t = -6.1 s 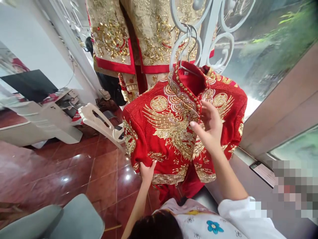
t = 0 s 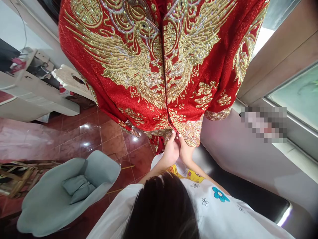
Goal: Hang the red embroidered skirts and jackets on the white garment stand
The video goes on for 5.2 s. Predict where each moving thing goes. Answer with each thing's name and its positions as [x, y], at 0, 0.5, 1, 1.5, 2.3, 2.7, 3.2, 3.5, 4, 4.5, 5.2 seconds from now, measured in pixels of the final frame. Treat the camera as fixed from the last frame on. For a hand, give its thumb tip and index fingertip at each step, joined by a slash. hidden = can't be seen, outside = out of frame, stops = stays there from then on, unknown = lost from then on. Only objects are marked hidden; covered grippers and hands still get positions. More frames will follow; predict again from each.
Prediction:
red jacket with gold phoenix embroidery: [164, 73] [165, 70] [164, 69] [166, 71] [164, 74] [165, 80] [166, 74] stops
left hand: [175, 130]/[179, 130] [176, 130]/[180, 129] [175, 132]/[171, 128] [175, 135]/[170, 129] [152, 143]/[157, 144] [155, 149]/[154, 151] [168, 142]/[167, 139] [163, 141]/[165, 141] [166, 140]/[168, 142] [163, 140]/[162, 140] [167, 143]/[164, 143]
right hand: [180, 135]/[182, 132] [179, 135]/[184, 129] [179, 134]/[184, 129] [178, 136]/[183, 129] [177, 136]/[181, 130] [176, 136]/[180, 131] [169, 134]/[172, 129] [168, 133]/[170, 129] [162, 128]/[167, 125] [164, 128]/[170, 123] [168, 129]/[173, 124]

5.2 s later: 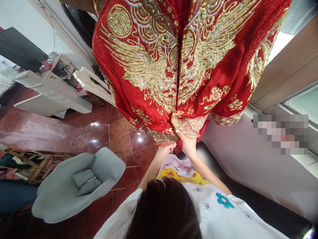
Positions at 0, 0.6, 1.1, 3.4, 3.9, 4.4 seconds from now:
red jacket with gold phoenix embroidery: [179, 74] [178, 74] [178, 72] [183, 78] [188, 79] [185, 79]
left hand: [175, 144]/[172, 144] [178, 128]/[181, 122] [177, 129]/[177, 126] unknown
right hand: [178, 130]/[182, 125] [183, 135]/[189, 127] [180, 132]/[187, 124] [174, 137]/[174, 141] [171, 131]/[171, 135] [173, 133]/[174, 137]

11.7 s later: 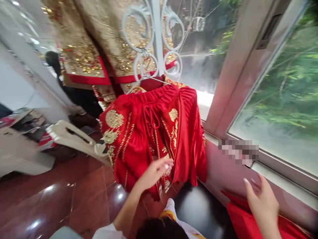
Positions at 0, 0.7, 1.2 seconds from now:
red embroidered pleated skirt: [157, 139] [160, 146] [158, 144]
left hand: [168, 167]/[173, 165] [144, 120]/[145, 123] [156, 162]/[159, 169]

